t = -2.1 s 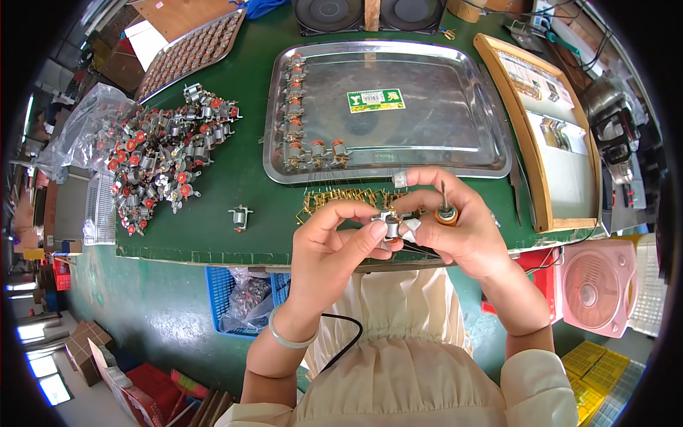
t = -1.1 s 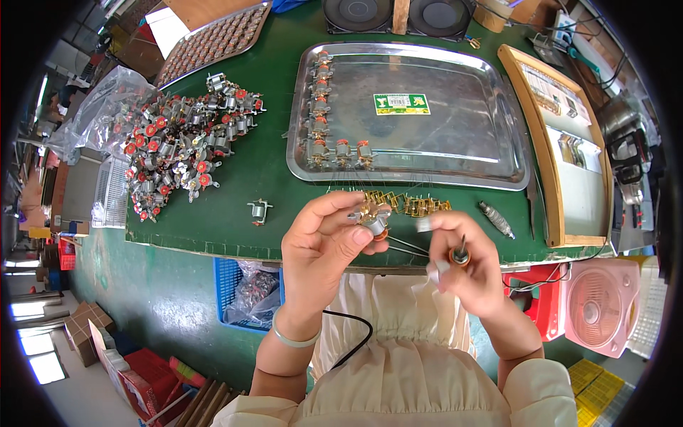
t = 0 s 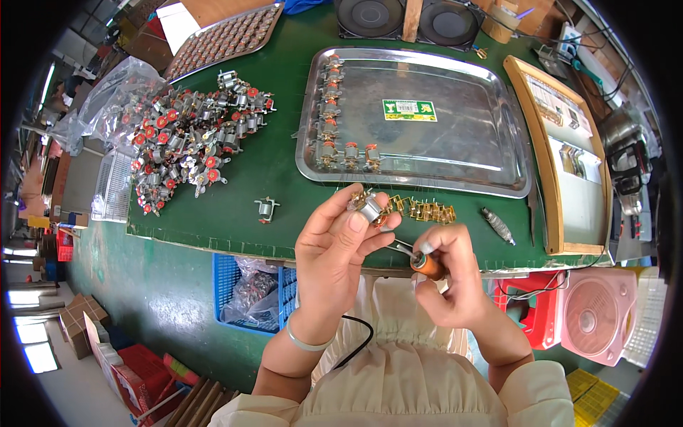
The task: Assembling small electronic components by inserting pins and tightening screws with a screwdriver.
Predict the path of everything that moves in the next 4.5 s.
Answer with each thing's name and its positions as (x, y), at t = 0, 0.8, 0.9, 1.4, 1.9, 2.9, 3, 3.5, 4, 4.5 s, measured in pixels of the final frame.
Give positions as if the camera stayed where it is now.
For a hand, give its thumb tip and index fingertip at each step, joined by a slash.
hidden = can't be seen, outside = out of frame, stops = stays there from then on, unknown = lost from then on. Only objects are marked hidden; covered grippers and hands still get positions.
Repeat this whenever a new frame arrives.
orange-handled screwdriver: (426, 264) (413, 248) (410, 250) (409, 262) (409, 266) (389, 200) (388, 198) (389, 196) (393, 201) (389, 196)
silver cylindrical component with red cap: (369, 209) (353, 207) (352, 208) (350, 222) (345, 222) (370, 239) stops
small brass frame with pin: (360, 201) (344, 199) (343, 201) (338, 216) (333, 216) (368, 238) (368, 238) (369, 237) stops
left hand: (355, 215)/(356, 184) (339, 217)/(342, 187) (338, 221)/(338, 187) (335, 235)/(329, 195) (330, 234)/(324, 196) (367, 247)/(368, 224) (367, 249)/(369, 224) unknown
right hand: (418, 277)/(426, 228) (411, 265)/(412, 230) (412, 259)/(415, 231) (424, 263)/(407, 262) (424, 234)/(401, 275) (404, 204)/(400, 151) (407, 197)/(393, 150) (416, 193)/(399, 151) (395, 203)/(398, 155) (401, 190)/(395, 145)

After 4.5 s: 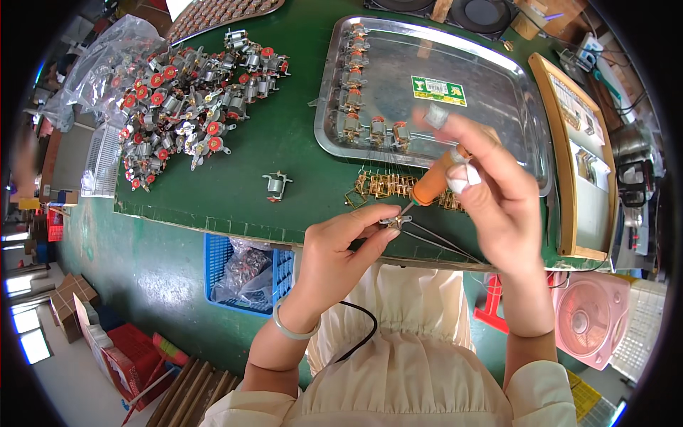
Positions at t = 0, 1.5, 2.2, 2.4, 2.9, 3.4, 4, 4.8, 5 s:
orange-handled screwdriver: (432, 184) (480, 217) (501, 248) (504, 256) (519, 262) (471, 210) (450, 196) (460, 211) (501, 221)
silver cylindrical component with red cap: (395, 222) (410, 232) (407, 232) (404, 240) (416, 248) (407, 236) stops
small brass frame with pin: (395, 222) (406, 222) (403, 221) (400, 229) (414, 246) (405, 235) (399, 239) (401, 235) (399, 229)
left hand: (391, 234)/(392, 209) (384, 218)/(407, 198) (394, 237)/(404, 198) (393, 242)/(402, 205) (411, 259)/(416, 229) (401, 246)/(408, 222) (396, 247)/(403, 223) (396, 247)/(401, 223) (390, 240)/(392, 207)
right hand: (447, 179)/(443, 127) (444, 217)/(437, 204) (519, 222)/(494, 224) (525, 241)/(507, 234) (508, 280)/(538, 221) (468, 223)/(483, 164) (452, 213)/(459, 142) (458, 198)/(481, 189) (464, 236)/(467, 202)

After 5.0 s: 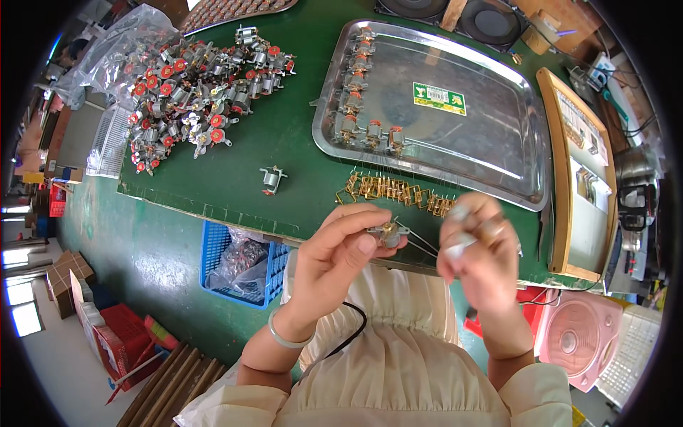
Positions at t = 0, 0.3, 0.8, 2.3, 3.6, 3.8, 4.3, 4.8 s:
orange-handled screwdriver: (488, 231) (466, 233) (481, 234) (427, 254) (424, 261) (441, 261) (449, 157) (445, 159)
silver cylindrical component with red cap: (388, 235) (398, 247) (400, 245) (373, 214) (391, 210) (398, 219) (427, 144) (421, 145)
silver cylindrical component with red cap: (272, 179) (272, 179) (272, 179) (272, 179) (272, 179) (272, 179) (272, 179) (288, 194)
small brass frame with pin: (386, 230) (393, 238) (396, 236) (373, 212) (387, 211) (394, 218) (427, 152) hidden
left hand: (376, 239)/(381, 208) (373, 235)/(399, 217) (378, 230)/(400, 216) (355, 221)/(360, 209) (387, 236)/(378, 196) unknown
right hand: (449, 242)/(456, 209) (429, 238)/(421, 216) (445, 235)/(439, 215) (431, 252)/(437, 235) (426, 258)/(429, 243) (427, 247)/(430, 226) (453, 154)/(451, 147) (444, 163)/(439, 144)

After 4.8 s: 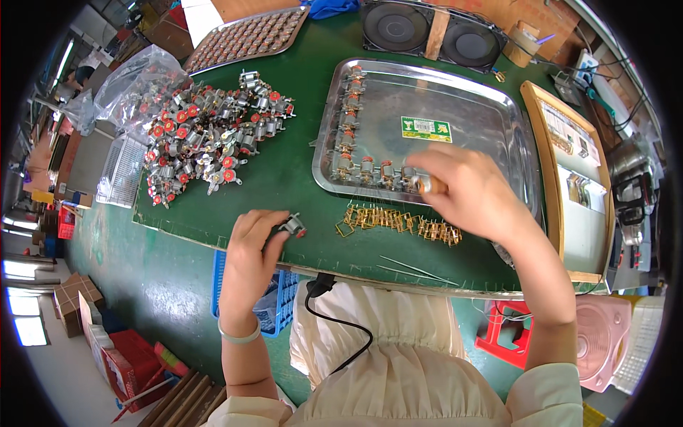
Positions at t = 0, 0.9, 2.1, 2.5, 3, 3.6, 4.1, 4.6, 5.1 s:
orange-handled screwdriver: (430, 185) (399, 244) (507, 238) (465, 252) (505, 240) (490, 238) (487, 239) (487, 242) (486, 264)
silver cylindrical component with red cap: (293, 225) (400, 254) (374, 222) (373, 233) (453, 245) (446, 247) (445, 246) (443, 248) (408, 242)
small brass frame with pin: hidden hidden hidden hidden (469, 238) (442, 246) (444, 244) (442, 245) (403, 235)
left hand: (281, 239)/(282, 211) (386, 272)/(376, 240) (364, 231)/(352, 193) (349, 234)/(354, 218) (438, 249)/(439, 232) (434, 246)/(433, 231) (434, 246)/(432, 232) (432, 245)/(430, 232) (400, 247)/(394, 222)
right hand: (429, 189)/(423, 173) (383, 260)/(392, 224) (484, 239)/(491, 218) (464, 249)/(466, 220) (481, 250)/(486, 203) (461, 251)/(459, 213) (456, 255)/(459, 210) (457, 253)/(460, 207) (477, 246)/(479, 214)

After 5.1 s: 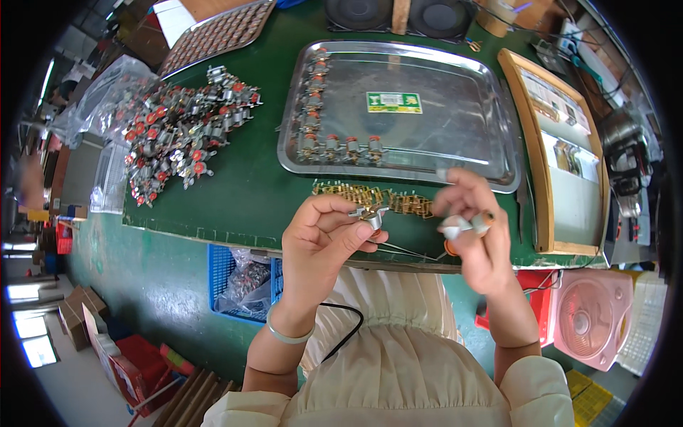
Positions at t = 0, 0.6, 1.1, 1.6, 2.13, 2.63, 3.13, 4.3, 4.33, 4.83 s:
orange-handled screwdriver: (461, 238) (406, 245) (402, 245) (376, 249) (401, 229) (346, 194) (341, 186) (341, 191) stops
silver cylindrical component with red cap: (370, 219) (341, 199) (336, 205) (312, 210) (317, 224) (335, 232) stops
small brass frame with pin: (368, 212) (332, 193) (325, 199) (300, 206) (313, 222) (333, 232) stops
left hand: (365, 225)/(359, 200) (326, 208)/(329, 178) (322, 218)/(313, 183) (300, 225)/(289, 190) (310, 236)/(299, 208) (335, 244)/(331, 219) stops
right hand: (449, 219)/(449, 185) (403, 252)/(406, 227) (413, 239)/(393, 235) (389, 228)/(372, 254) (392, 239)/(403, 203) (353, 206)/(352, 144) (354, 196)/(340, 135) (346, 197)/(336, 139) (348, 199)/(336, 139) (339, 196)/(340, 145)

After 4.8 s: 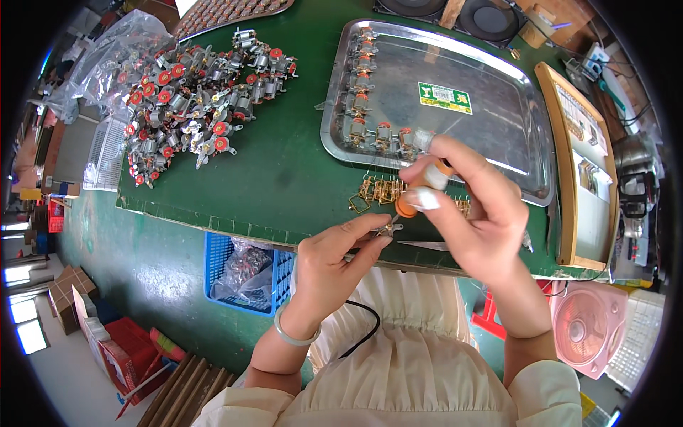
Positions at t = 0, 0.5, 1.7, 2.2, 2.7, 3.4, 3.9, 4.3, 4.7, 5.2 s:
orange-handled screwdriver: (418, 192) (421, 193) (432, 195) (488, 233) (494, 233) (507, 255) (449, 247) (453, 250) (462, 249) (518, 229)
silver cylindrical component with red cap: (386, 230) (390, 229) (385, 227) (405, 233) (428, 243) (422, 227) (400, 201) (403, 200) (414, 210) (450, 249)
small brass frame with pin: (385, 230) (388, 229) (384, 226) (400, 226) (424, 235) (414, 225) (399, 201) (402, 200) (408, 210) (445, 244)
left hand: (384, 241)/(383, 216) (384, 241)/(384, 216) (380, 238)/(380, 216) (384, 231)/(397, 204) (409, 231)/(427, 214) (395, 218)/(411, 209) (373, 202)/(393, 192) (377, 201)/(395, 186) (387, 207)/(401, 192) (430, 229)/(439, 228)
right hand: (415, 197)/(428, 139) (423, 205)/(420, 149) (397, 189)/(444, 189) (451, 237)/(459, 215) (457, 231)/(450, 215) (516, 237)/(489, 226) (462, 261)/(451, 229) (469, 243)/(437, 233) (454, 248)/(472, 232) (482, 226)/(469, 208)

